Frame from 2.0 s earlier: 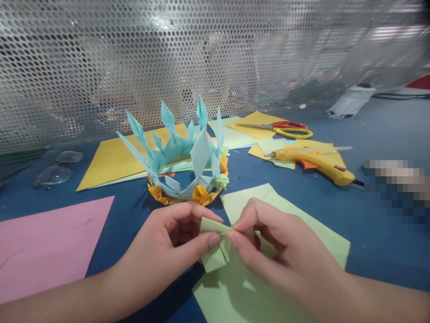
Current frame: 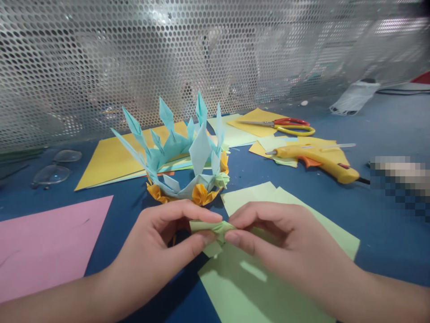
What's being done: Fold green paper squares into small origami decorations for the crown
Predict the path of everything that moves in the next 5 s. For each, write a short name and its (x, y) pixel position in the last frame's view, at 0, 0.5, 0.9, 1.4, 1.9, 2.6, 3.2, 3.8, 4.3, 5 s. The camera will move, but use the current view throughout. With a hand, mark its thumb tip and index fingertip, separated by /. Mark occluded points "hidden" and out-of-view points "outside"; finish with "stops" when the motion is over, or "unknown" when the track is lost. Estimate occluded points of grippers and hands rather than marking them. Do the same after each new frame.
small folded green origami paper: (213, 234) (214, 250) (213, 250) (218, 240) (211, 225) (211, 228) (218, 225) (218, 224) (215, 225) (211, 233)
left hand: (214, 235)/(221, 226) (219, 252)/(225, 229) (214, 248)/(221, 234) (225, 244)/(218, 230) (219, 220)/(201, 217) (218, 239)/(217, 226) (222, 239)/(211, 238) (225, 249)/(215, 241) (226, 245)/(222, 224) (217, 237)/(216, 220)
right hand: (225, 233)/(230, 245) (227, 239)/(240, 259) (223, 242)/(234, 258) (226, 244)/(229, 234) (236, 235)/(226, 249) (225, 239)/(231, 228) (229, 242)/(245, 252) (223, 242)/(240, 253) (223, 244)/(229, 246) (236, 228)/(228, 239)

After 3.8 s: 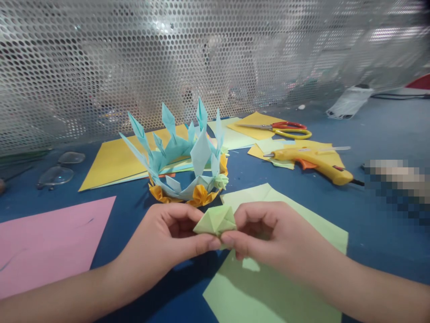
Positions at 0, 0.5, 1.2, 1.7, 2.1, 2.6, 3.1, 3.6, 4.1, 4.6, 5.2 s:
small folded green origami paper: (217, 223) (214, 223) (211, 231) (212, 240) (214, 239) (219, 233) (221, 237) (222, 237) (213, 247) (223, 230) (214, 231)
left hand: (224, 246)/(214, 238) (225, 242)/(221, 222) (216, 236)/(216, 219) (220, 241)/(220, 228) (220, 234)/(218, 217) (221, 231)/(222, 208) (221, 234)/(226, 214) (219, 243)/(223, 218) (220, 236)/(211, 233) (220, 245)/(231, 230) (220, 238)/(214, 246)
right hand: (222, 240)/(238, 250) (222, 242)/(228, 243) (234, 226)/(226, 236) (233, 237)/(222, 254) (232, 232)/(223, 250) (220, 232)/(223, 224) (221, 238)/(238, 243) (226, 243)/(240, 256) (221, 273)/(228, 261) (229, 228)/(253, 232) (235, 232)/(228, 229)

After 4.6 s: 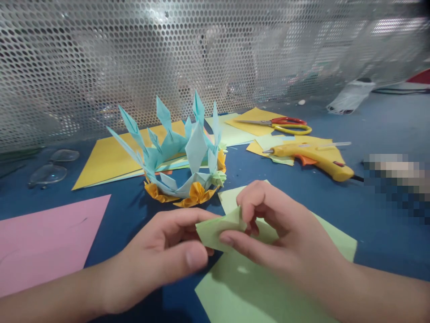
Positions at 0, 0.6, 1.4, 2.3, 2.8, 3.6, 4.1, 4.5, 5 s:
small folded green origami paper: (220, 230) (211, 230) (206, 218) (206, 219) (209, 225) (206, 218) (210, 230) (211, 228) (209, 245)
left hand: (216, 246)/(229, 230) (217, 238)/(211, 246) (219, 225)/(219, 237) (213, 218)/(217, 243) (219, 226)/(227, 261) (218, 229)/(223, 248) (229, 263)/(232, 258) (226, 247)/(227, 256) (225, 258)/(205, 280)
right hand: (227, 227)/(251, 232) (233, 232)/(226, 228) (233, 223)/(223, 227) (234, 223)/(219, 227) (236, 230)/(220, 244) (238, 229)/(216, 245) (234, 236)/(223, 219) (232, 232)/(209, 208) (227, 245)/(214, 241)

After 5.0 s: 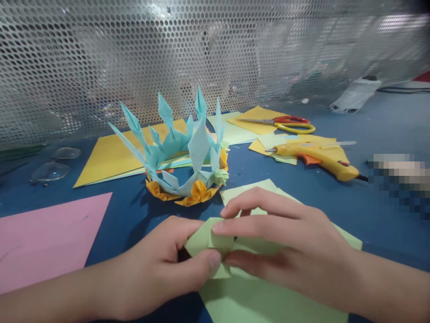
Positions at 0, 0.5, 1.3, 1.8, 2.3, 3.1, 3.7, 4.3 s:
small folded green origami paper: (212, 244) (214, 246) (219, 241) (222, 242) (218, 245) (213, 247) (212, 253) (216, 248)
left hand: (228, 257)/(207, 279) (231, 289)/(223, 254) (218, 241)/(224, 217) (217, 248)/(231, 231) (210, 241)/(229, 235) (211, 242)/(229, 238) (214, 237)/(227, 228) (227, 275)/(234, 223)
right hand: (229, 244)/(217, 239) (226, 251)/(226, 242) (233, 249)/(230, 243) (233, 241)/(230, 241) (224, 245)/(226, 219) (227, 240)/(221, 225) (241, 246)/(221, 254) (238, 242)/(232, 249)

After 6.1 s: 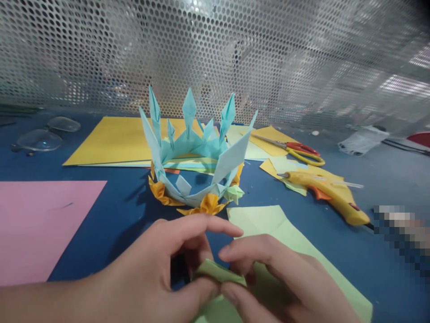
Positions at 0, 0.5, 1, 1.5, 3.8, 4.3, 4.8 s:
small folded green origami paper: (219, 276) (223, 290) (231, 270) (231, 253) (228, 266) (232, 274) (229, 267)
left hand: (214, 274)/(237, 237) (221, 292)/(240, 255) (230, 293)/(235, 236) (183, 264)/(201, 213) (221, 275)/(219, 280) (219, 277)/(219, 289) (217, 282)/(210, 286)

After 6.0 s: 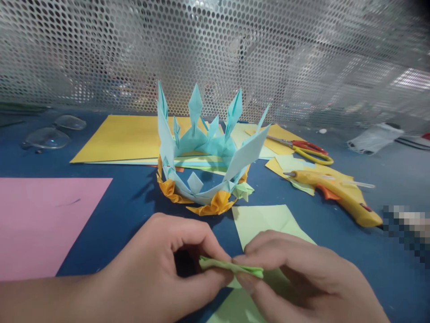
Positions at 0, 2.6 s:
small folded green origami paper: (231, 268) (231, 277)
left hand: (222, 270)/(227, 287) (228, 283)/(238, 276)
right hand: (247, 277)/(235, 281) (238, 265)/(239, 264)

